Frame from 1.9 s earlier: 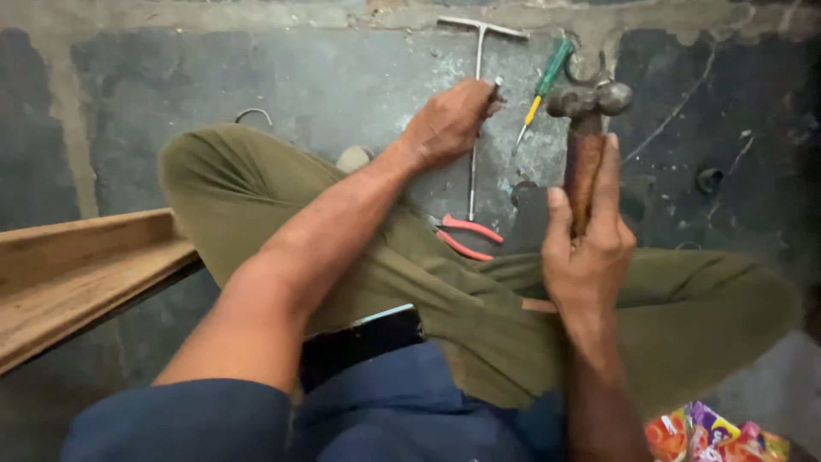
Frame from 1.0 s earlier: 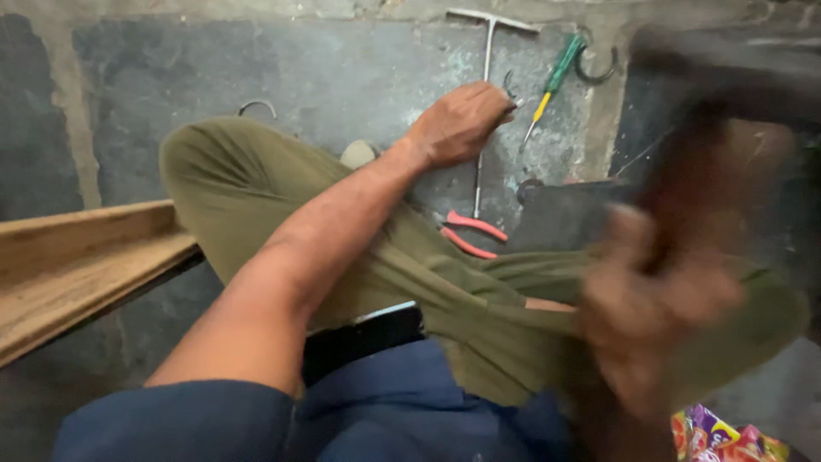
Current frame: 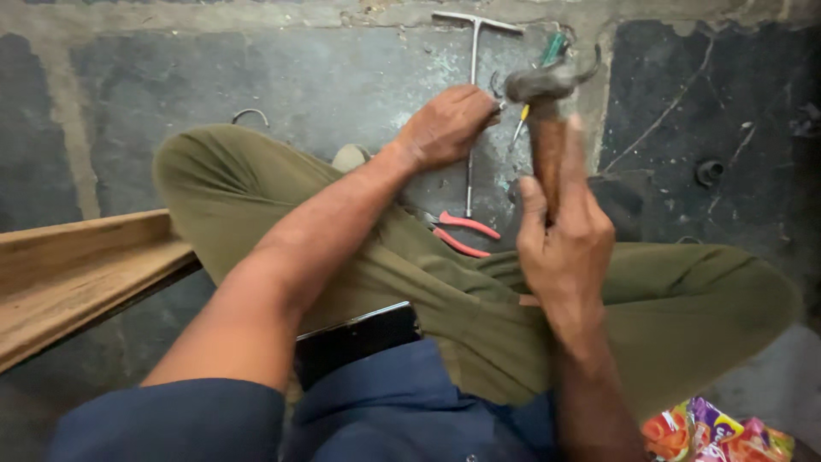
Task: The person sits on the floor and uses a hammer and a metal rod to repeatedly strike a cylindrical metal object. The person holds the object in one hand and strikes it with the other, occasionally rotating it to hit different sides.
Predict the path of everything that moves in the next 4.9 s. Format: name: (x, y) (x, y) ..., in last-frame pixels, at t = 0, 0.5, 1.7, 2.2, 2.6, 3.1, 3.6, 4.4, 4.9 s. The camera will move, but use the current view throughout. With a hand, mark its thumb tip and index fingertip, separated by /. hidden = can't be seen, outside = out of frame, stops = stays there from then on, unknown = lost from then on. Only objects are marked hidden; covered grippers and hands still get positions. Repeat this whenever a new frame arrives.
ball-peen hammer with wooden handle: (548, 154) (625, 167) (734, 215) (599, 153) (589, 159) (580, 160) (575, 161) (592, 151) (564, 154)
thin metal rod: (495, 110) (498, 105) (497, 104) (479, 75) (484, 87) (487, 78) (490, 87) (481, 84) (485, 93)
left hand: (492, 122)/(486, 114) (495, 120)/(492, 111) (492, 117)/(488, 107) (482, 97)/(481, 88) (487, 107)/(485, 98) (485, 100)/(483, 93) (489, 107)/(480, 99) (479, 106)/(476, 95) (487, 108)/(478, 102)
right hand: (530, 188)/(575, 135) (548, 169)/(615, 109) (612, 221)/(747, 173) (575, 176)/(632, 137) (569, 175)/(613, 135) (562, 178)/(601, 140) (558, 180)/(595, 143) (568, 177)/(620, 131) (549, 178)/(593, 130)

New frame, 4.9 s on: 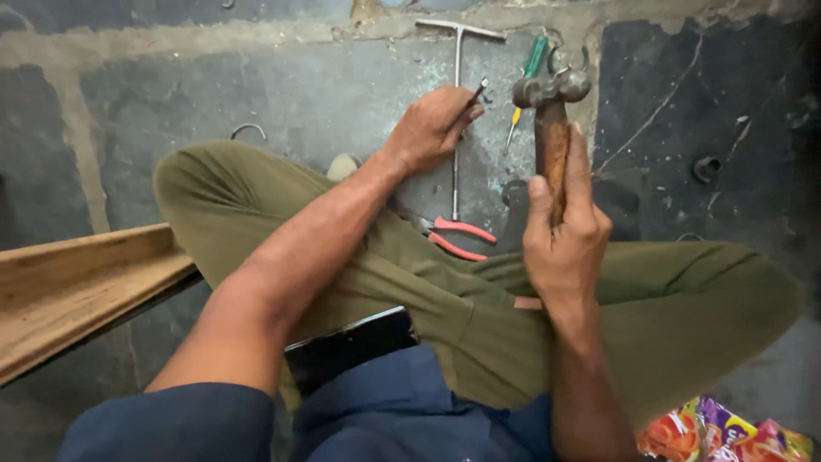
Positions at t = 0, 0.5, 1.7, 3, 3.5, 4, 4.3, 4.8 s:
ball-peen hammer with wooden handle: (552, 154) (493, 161) (597, 194) (532, 176) (538, 175) (566, 179) (587, 177) (595, 180)
thin metal rod: (475, 98) (473, 95) (393, 68) stops
black metal cylinder with silver end: hidden hidden (449, 125) (421, 92) (429, 96) (447, 129) stops
left hand: (478, 113)/(469, 107) (473, 115)/(471, 104) (445, 144)/(444, 88) (466, 138)/(461, 34) (427, 62)/(443, 84) (446, 104)/(420, 120) (436, 97)/(410, 101) (421, 91)/(403, 96)
right hand: (538, 179)/(579, 129) (501, 175)/(534, 115) (544, 141)/(546, 129) (560, 157)/(568, 147) (550, 162)/(571, 141) (537, 157)/(569, 138) (530, 153)/(564, 135) (496, 161)/(552, 122)

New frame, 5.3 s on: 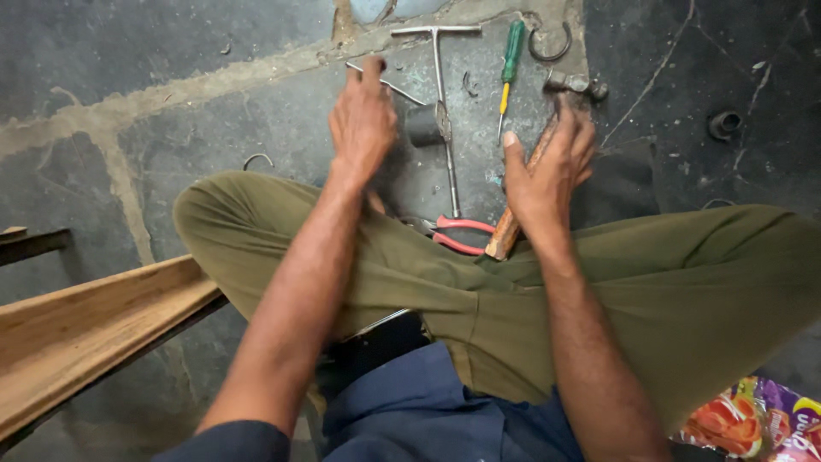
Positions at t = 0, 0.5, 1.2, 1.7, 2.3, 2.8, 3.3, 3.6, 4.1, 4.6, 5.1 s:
ball-peen hammer with wooden handle: (541, 157) (532, 174) (532, 174) (532, 174) (532, 174) (532, 174) (532, 174) (531, 171) (560, 157) (493, 122) (470, 132)
thin metal rod: (389, 85) (400, 96) (389, 75) (416, 97) (505, 90) (470, 111) (466, 100) (452, 74) (449, 83) (467, 92) (472, 89)
left hand: (383, 92)/(377, 67) (388, 91)/(392, 75) (392, 74)/(389, 53) (417, 91)/(403, 66) (445, 112)/(432, 76) (455, 123)/(451, 97) (460, 117)/(459, 101) (460, 93)/(454, 89) (454, 101)/(450, 96) (473, 105)/(468, 93) (479, 102)/(470, 94)
right hand: (505, 143)/(562, 95) (417, 143)/(424, 88) (422, 149)/(448, 56) (429, 133)/(432, 108) (512, 78)/(525, 79) (463, 111)/(476, 101) (465, 113)/(478, 97) (525, 121)/(585, 94) (549, 124)/(571, 107) (535, 139)/(576, 87) (532, 140)/(599, 50)

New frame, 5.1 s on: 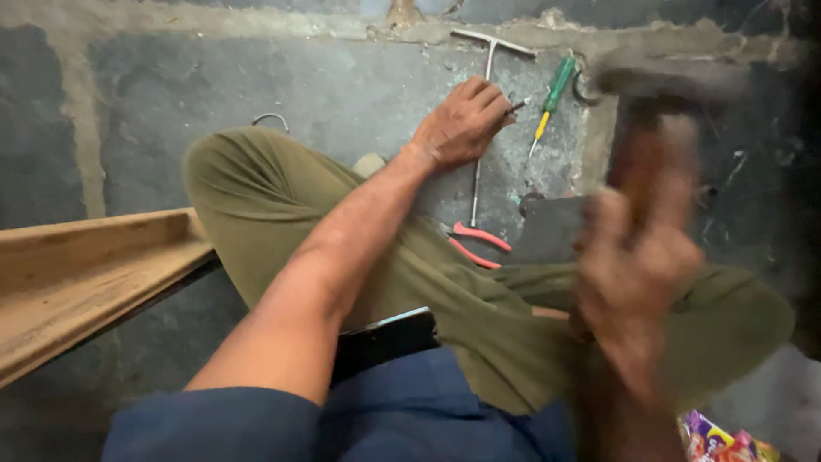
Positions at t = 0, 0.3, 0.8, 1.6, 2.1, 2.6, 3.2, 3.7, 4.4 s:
ball-peen hammer with wooden handle: (639, 167) (565, 156) (616, 190) (605, 162) (598, 157) (561, 197) (565, 195) (605, 167) (617, 166)
thin metal rod: (512, 109) (505, 103) (497, 87) (503, 115) (513, 123) (445, 54) (488, 91) (499, 111) (497, 106)
left hand: (510, 123)/(504, 113) (504, 117)/(502, 107) (497, 110)/(490, 104) (502, 127)/(499, 116) (503, 129)/(504, 117) (459, 79)/(458, 92) (491, 113)/(485, 108) (498, 127)/(493, 117) (495, 122)/(488, 114)
right hand: (615, 178)/(700, 118) (544, 170)/(583, 119) (575, 196)/(609, 159) (551, 170)/(600, 114) (554, 170)/(596, 127) (530, 159)/(529, 150) (545, 157)/(534, 162) (541, 179)/(585, 133) (559, 167)/(600, 124)

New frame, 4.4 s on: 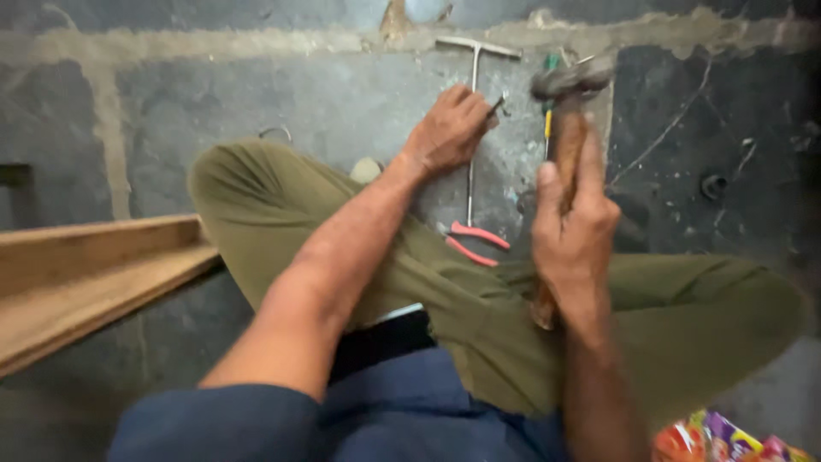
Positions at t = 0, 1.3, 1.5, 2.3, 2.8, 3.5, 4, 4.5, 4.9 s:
ball-peen hammer with wooden handle: (564, 154) (555, 195) (546, 187) (555, 159) (516, 192) (521, 192) (629, 150) (564, 176) (621, 156)
thin metal rod: (494, 108) (477, 80) (481, 90) (492, 103) (430, 44) (475, 80) (482, 101) (471, 87) (479, 95)
left hand: (493, 124)/(485, 116) (479, 102)/(472, 97) (479, 107)/(472, 102) (481, 121)/(478, 112) (440, 65)/(443, 80) (471, 100)/(466, 97) (478, 116)/(473, 108) (472, 110)/(468, 105) (478, 116)/(473, 109)
right hand: (548, 163)/(588, 119) (566, 158)/(560, 150) (548, 160)/(555, 133) (540, 170)/(579, 131) (504, 166)/(519, 149) (519, 158)/(514, 159) (580, 168)/(647, 120) (552, 168)/(585, 130) (584, 182)/(645, 140)

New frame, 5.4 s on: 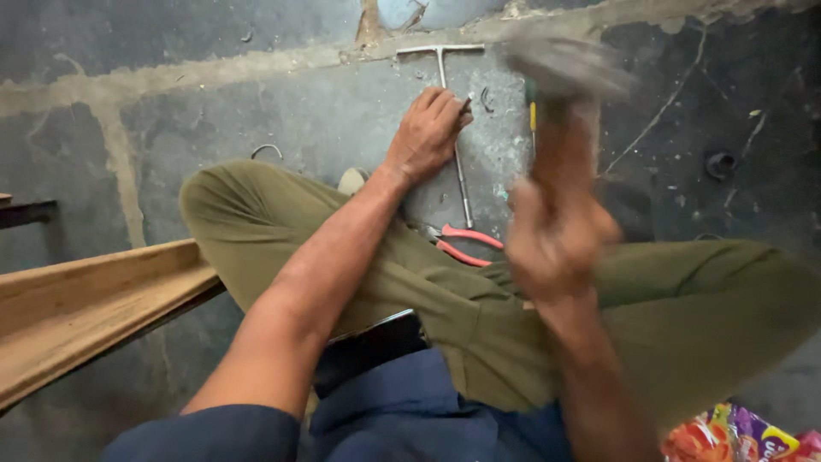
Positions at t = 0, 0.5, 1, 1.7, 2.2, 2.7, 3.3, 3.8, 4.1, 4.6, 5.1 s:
ball-peen hammer with wooden handle: (562, 148) (558, 156) (505, 143) (521, 173) (519, 167) (540, 160) (555, 156) (555, 159) (550, 169) (544, 173) (540, 174)
thin metal rod: (464, 105) (454, 99) (460, 105) (468, 60) stops
black metal cylinder with silver end: hidden hidden hidden (436, 121) (431, 107) (433, 122) (426, 185) (422, 177) (423, 174) (433, 131) (411, 123)
left hand: (468, 119)/(461, 111) (457, 116)/(455, 109) (462, 120)/(458, 114) (457, 150)/(439, 79) (447, 128)/(438, 86) (475, 156)/(457, 95) (459, 207)/(436, 145) (459, 200)/(434, 139) (459, 194)/(434, 134) (422, 98)/(436, 111) (374, 93)/(436, 109)
right hand: (503, 167)/(545, 123) (544, 156)/(579, 112) (494, 150)/(532, 93) (522, 140)/(520, 126) (504, 146)/(524, 130) (519, 160)/(553, 135) (518, 174)/(556, 139) (520, 168)/(565, 138) (524, 168)/(563, 139) (518, 166)/(560, 138) (529, 149)/(533, 148)

